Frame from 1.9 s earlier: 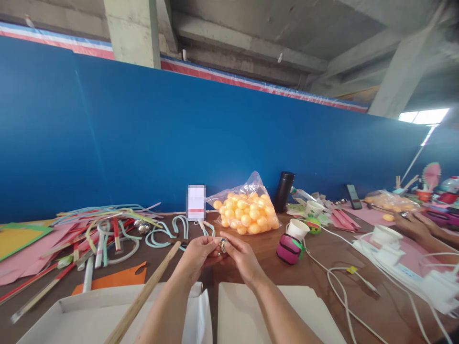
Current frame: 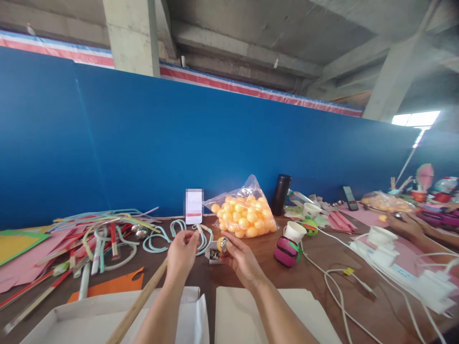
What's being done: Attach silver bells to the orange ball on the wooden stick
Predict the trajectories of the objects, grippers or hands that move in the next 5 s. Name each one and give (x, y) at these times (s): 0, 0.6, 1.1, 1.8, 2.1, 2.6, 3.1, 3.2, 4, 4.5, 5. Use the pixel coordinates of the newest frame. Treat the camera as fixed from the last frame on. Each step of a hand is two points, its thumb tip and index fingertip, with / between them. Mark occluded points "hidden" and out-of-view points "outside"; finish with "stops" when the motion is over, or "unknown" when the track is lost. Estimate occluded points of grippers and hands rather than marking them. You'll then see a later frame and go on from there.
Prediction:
orange ball studded with silver pieces: (222, 245) (225, 241) (229, 240) (227, 241) (228, 241) (227, 240) stops
small hammer with wooden handle: (142, 299) (148, 285) (180, 272) (175, 278) stops
left hand: (200, 232)/(198, 238) (163, 263)/(166, 264) (196, 252)/(195, 244) (196, 252)/(196, 239) (193, 252)/(193, 238) (195, 251)/(196, 238) (196, 253)/(197, 238) (197, 253)/(198, 238) (198, 254)/(201, 240) stops

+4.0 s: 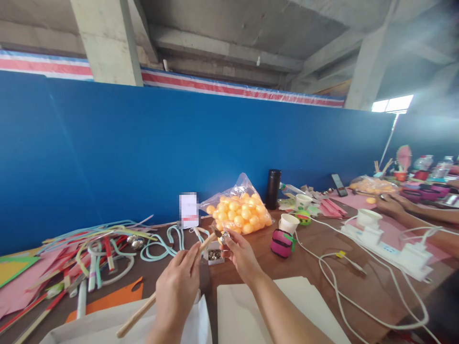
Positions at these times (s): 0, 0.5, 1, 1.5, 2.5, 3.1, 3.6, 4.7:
orange ball studded with silver pieces: (224, 237) (226, 238) (225, 236) (224, 239) (219, 241) (210, 247) stops
small hammer with wooden handle: (170, 283) (170, 282) (172, 282) (167, 283) (163, 281) (144, 285) (146, 286) (150, 286)
left hand: (196, 256)/(198, 243) (197, 257)/(199, 243) (199, 257)/(201, 244) (195, 255)/(194, 242) (193, 256)/(196, 243) (179, 259)/(184, 247) (179, 259)/(183, 248) (182, 260)/(187, 248)
right hand: (228, 237)/(224, 232) (228, 237)/(226, 230) (229, 236)/(226, 231) (230, 236)/(225, 231) (223, 240)/(220, 232) (215, 245)/(211, 238) (215, 244)/(211, 238) (216, 243)/(211, 245)

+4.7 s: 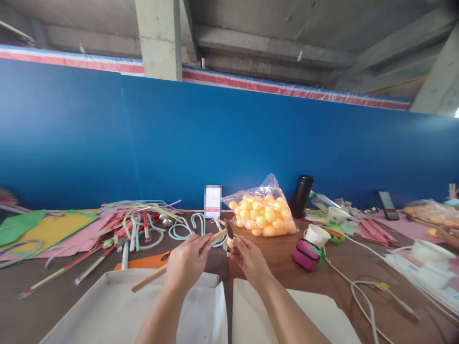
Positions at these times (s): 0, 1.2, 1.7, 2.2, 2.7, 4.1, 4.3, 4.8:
orange ball studded with silver pieces: (232, 243) (234, 242) (228, 256) (234, 242) (216, 239) (195, 231) stops
small hammer with wooden handle: (181, 260) (194, 259) (227, 273) (250, 259) (245, 261) (233, 265) (232, 266) (232, 269)
left hand: (205, 245)/(210, 236) (194, 230)/(197, 224) (215, 234)/(214, 238) (225, 237)/(227, 244) (218, 239)/(218, 231) (190, 230)/(194, 227) stops
right hand: (237, 237)/(232, 238) (241, 238)/(230, 237) (239, 247)/(220, 252) (233, 245)/(234, 233) (234, 246)/(243, 223) (226, 259)/(221, 241) (224, 260)/(219, 243) (224, 260)/(218, 245)

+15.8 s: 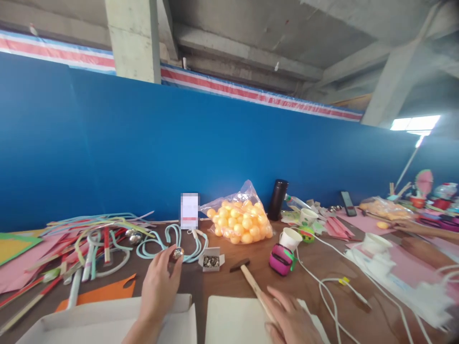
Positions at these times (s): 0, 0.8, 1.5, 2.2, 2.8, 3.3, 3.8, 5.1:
orange ball studded with silver pieces: (177, 253) (174, 255) (178, 252) (186, 250) (187, 252) (189, 251) (189, 252) (193, 252)
left hand: (181, 259)/(176, 247) (177, 255)/(174, 247) (180, 254)/(178, 244) (188, 256)/(185, 244) (189, 256)/(186, 245) (190, 256)/(188, 245) (190, 256)/(188, 245) (189, 253)/(191, 244)

